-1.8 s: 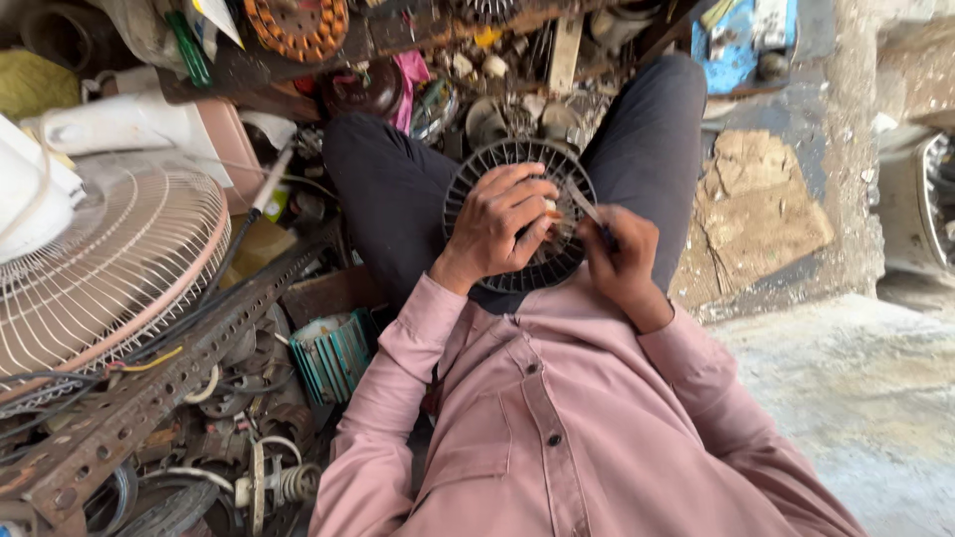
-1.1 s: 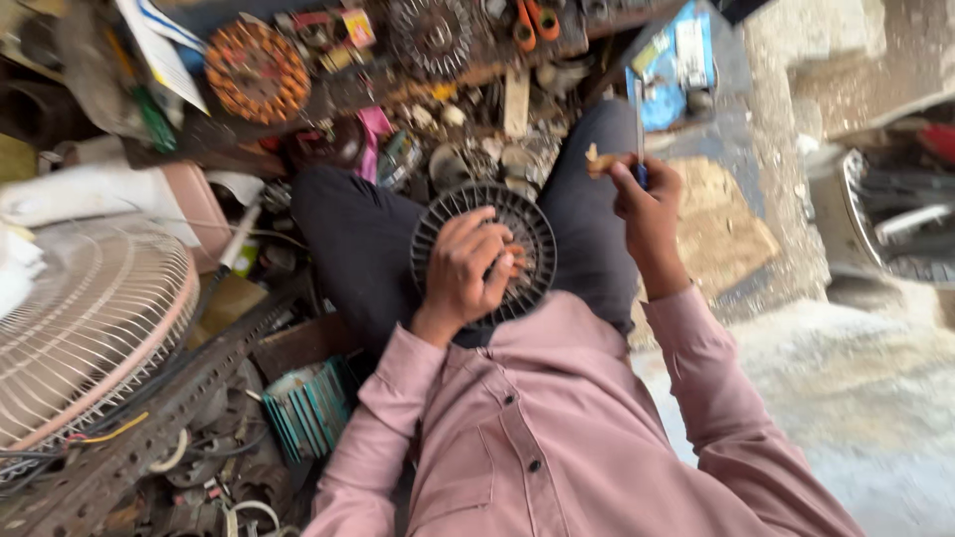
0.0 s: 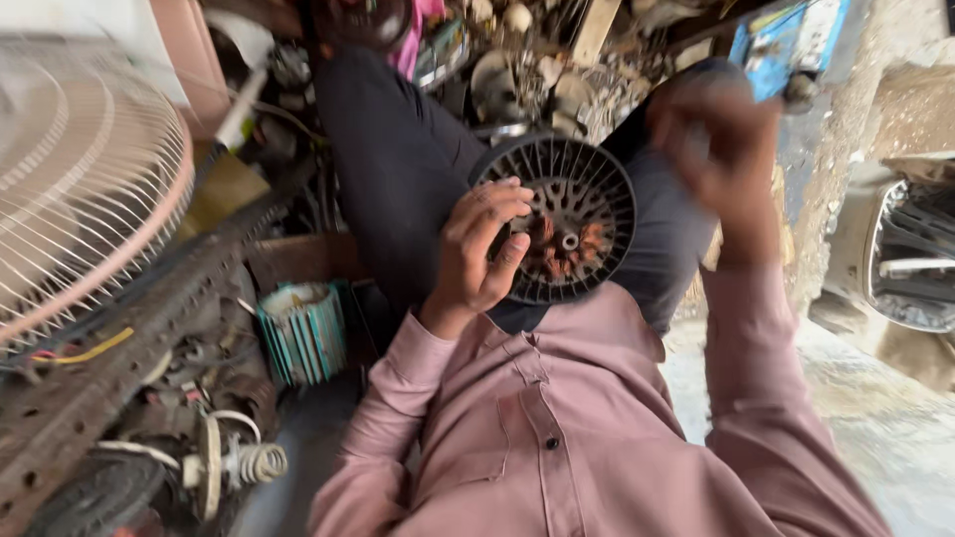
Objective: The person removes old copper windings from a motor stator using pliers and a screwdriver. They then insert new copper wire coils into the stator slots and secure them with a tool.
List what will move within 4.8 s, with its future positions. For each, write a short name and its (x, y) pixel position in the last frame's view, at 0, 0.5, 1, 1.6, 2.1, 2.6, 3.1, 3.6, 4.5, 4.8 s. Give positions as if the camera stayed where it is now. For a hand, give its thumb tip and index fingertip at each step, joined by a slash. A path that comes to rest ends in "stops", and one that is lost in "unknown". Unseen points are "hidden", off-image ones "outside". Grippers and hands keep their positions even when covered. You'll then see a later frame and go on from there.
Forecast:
motor stator in round black finned housing: (554, 221) (552, 217) (551, 218) (554, 217) (553, 213) (556, 205) (557, 200) (558, 194) (561, 189) (563, 200)
bunch of old copper windings: (567, 251) (570, 253) (567, 258) (558, 252) (543, 253) hidden hidden hidden hidden (576, 217)
left hand: (530, 232)/(529, 212) (562, 276)/(536, 233) (561, 288)/(544, 254) (564, 282)/(547, 249) (533, 264)/(528, 228) (558, 276)/(556, 189) (573, 271)/(550, 165) (572, 254)/(548, 151) (582, 253)/(556, 145) (586, 265)/(559, 179)
right hand: (671, 113)/(663, 97) (587, 273)/(575, 221) (585, 276)/(593, 248) (572, 287)/(555, 255) (527, 286)/(544, 218) (544, 250)/(550, 218) (543, 243)/(555, 211) (543, 234)/(555, 203) (550, 244)/(560, 215) (558, 242)/(576, 194)

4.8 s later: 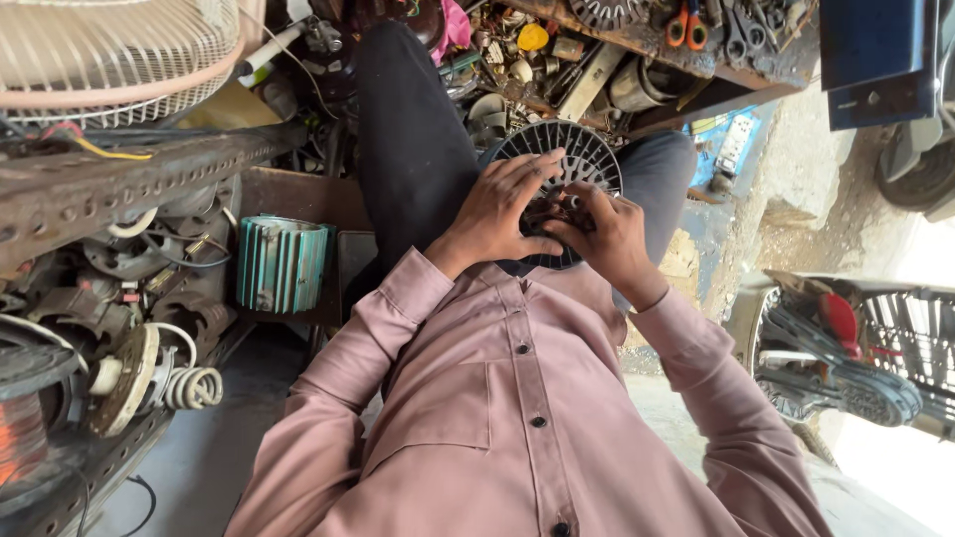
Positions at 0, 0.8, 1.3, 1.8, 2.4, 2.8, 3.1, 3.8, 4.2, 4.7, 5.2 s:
bunch of old copper windings: (564, 206) (550, 213) (624, 200) (647, 200) (546, 204) (505, 155) (493, 141) hidden hidden hidden hidden
left hand: (563, 251)/(557, 171) (549, 231)/(538, 206) (547, 229)/(533, 204) (549, 229)/(534, 198) (518, 160)/(560, 151) (476, 136)/(516, 113) (520, 153)/(505, 111) (501, 147)/(508, 86) (504, 139)/(513, 79) (578, 126)/(606, 35) outside
right hand: (544, 227)/(569, 186) (558, 205)/(574, 225) (623, 166)/(636, 183) (679, 162)/(674, 178) (561, 170)/(571, 165) (514, 181)/(508, 154) (497, 152)/(475, 135) (560, 196)/(580, 104) (571, 217)/(563, 101) (636, 99)/(655, 9) (657, 1)/outside

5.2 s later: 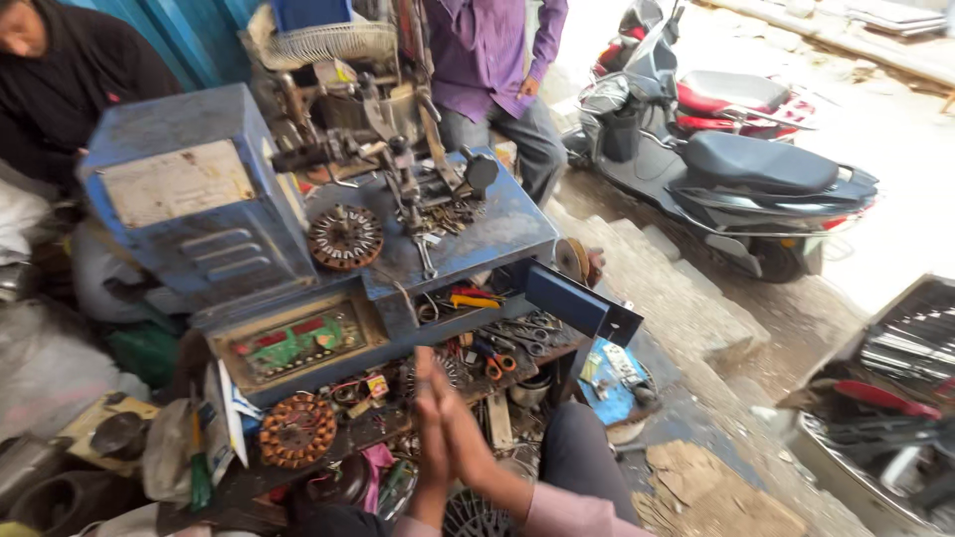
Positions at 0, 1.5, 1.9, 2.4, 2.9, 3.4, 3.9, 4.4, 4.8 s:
motor stator in round black finned housing: (477, 519) (477, 519) (477, 519) (477, 519) (477, 519) outside stops
left hand: (421, 405)/(425, 355) (345, 455)/(369, 478) (355, 451)/(375, 459) (377, 453)/(396, 467) (408, 471)/(414, 467) (415, 468)/(423, 465) (415, 465)/(427, 464) (413, 465)/(425, 465) (421, 459)/(434, 465)
right hand: (449, 396)/(436, 361) (429, 357)/(398, 338) (668, 326)/(638, 254) (578, 486)/(563, 437) outside outside outside outside outside

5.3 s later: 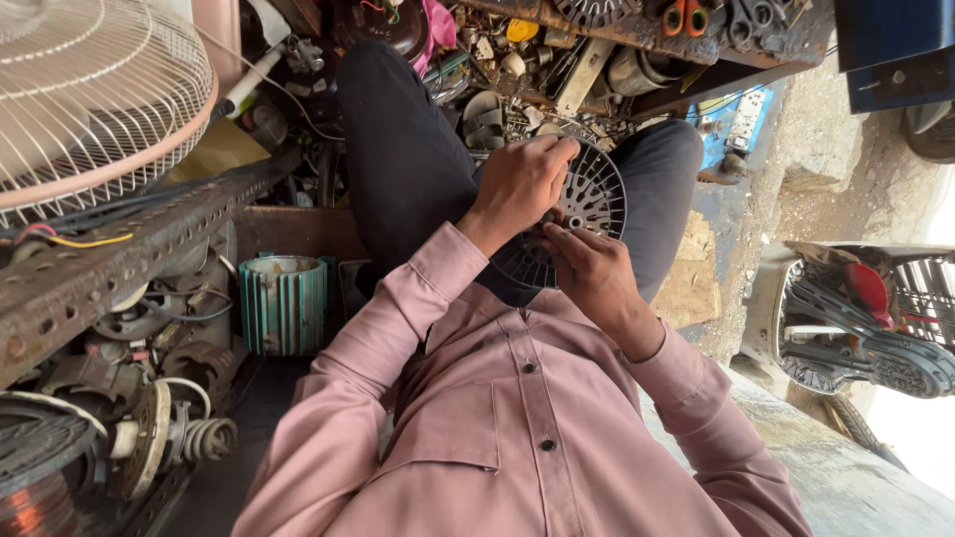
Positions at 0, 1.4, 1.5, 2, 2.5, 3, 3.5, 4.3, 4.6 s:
bunch of old copper windings: hidden (571, 225) (574, 226) (592, 222) (596, 220) (581, 223) (589, 162) (482, 72) (486, 65)
left hand: (567, 151)/(568, 151) (563, 157)/(566, 156) (561, 157)/(565, 155) (546, 195)/(548, 186) (555, 226)/(543, 220) (538, 210)/(546, 211) (513, 114)/(517, 129) (467, 34)/(480, 46) (473, 27)/(484, 29)
right hand: (547, 245)/(546, 227) (579, 214)/(573, 207) (582, 214)/(576, 206) (607, 206)/(605, 199) (613, 206)/(611, 201) (595, 206)/(594, 201) (607, 142)/(604, 139) (487, 58)/(484, 40) (490, 50)/(489, 33)

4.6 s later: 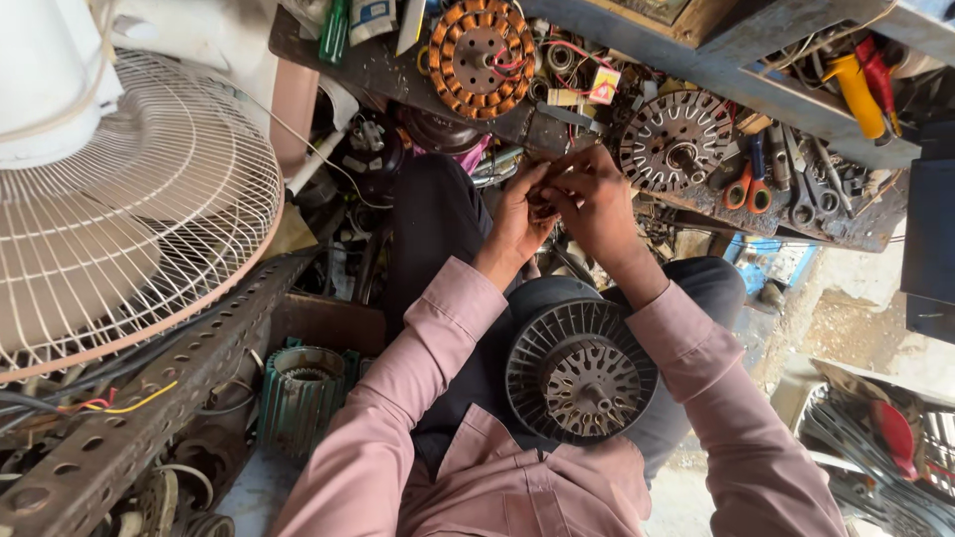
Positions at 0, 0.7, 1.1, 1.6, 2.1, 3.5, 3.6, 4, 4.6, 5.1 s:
bunch of old copper windings: (543, 203) (553, 208) hidden hidden hidden (600, 230) (604, 231) (600, 227) (593, 220) (587, 214)
left hand: (536, 163)/(547, 166) (543, 161)/(548, 186) (566, 169)/(554, 204) (547, 179)/(569, 172) (527, 174)/(553, 188) (607, 201)/(599, 178) (612, 206)/(605, 181) (600, 195)/(593, 171) (607, 188)/(602, 157) (590, 168)/(605, 169)
right hand: (549, 193)/(551, 180) (595, 220)/(596, 193) (602, 211)/(598, 190) (581, 206)/(568, 175) (554, 203)/(550, 218) (608, 194)/(610, 190) (604, 196)/(600, 188) (614, 181)/(566, 180) (614, 176)/(581, 181) (599, 188)/(583, 186)

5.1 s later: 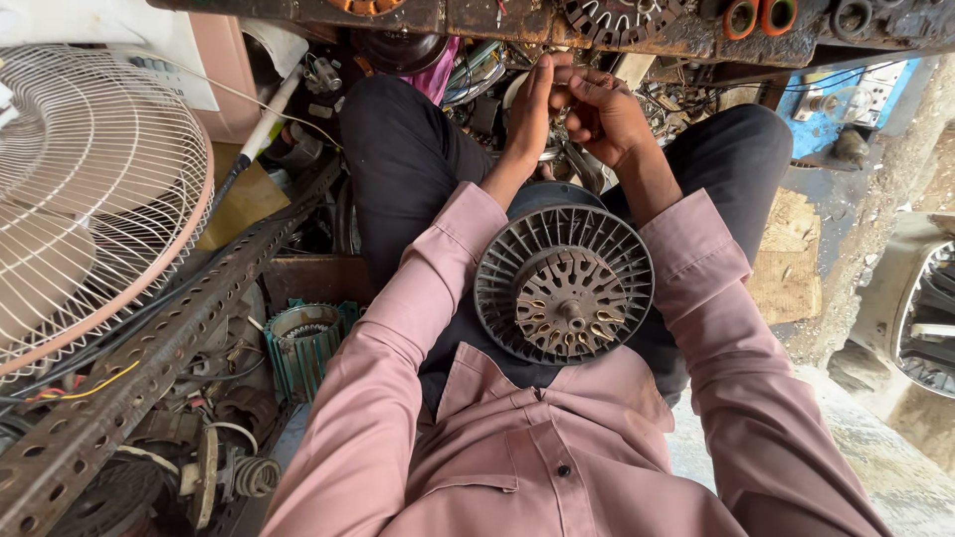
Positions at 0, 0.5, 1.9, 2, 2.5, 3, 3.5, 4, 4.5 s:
bunch of old copper windings: (563, 98) hidden (581, 113) (587, 112) (563, 116) (533, 110) (528, 109) (548, 111) (523, 105)
left hand: (547, 37)/(579, 34) (568, 47)/(592, 42) (573, 88)/(575, 31) (559, 83)/(560, 28) (566, 53)/(549, 30) (534, 40)/(545, 44) (519, 31)/(528, 66) (548, 39)/(550, 79) (496, 30)/(517, 85)
right hand: (568, 61)/(549, 64) (603, 30)/(601, 89) (598, 37)/(565, 73) (587, 54)/(576, 61) (577, 36)/(542, 52) (582, 40)/(546, 24) (536, 89)/(547, 71) (522, 104)/(553, 64) (582, 54)/(556, 79)

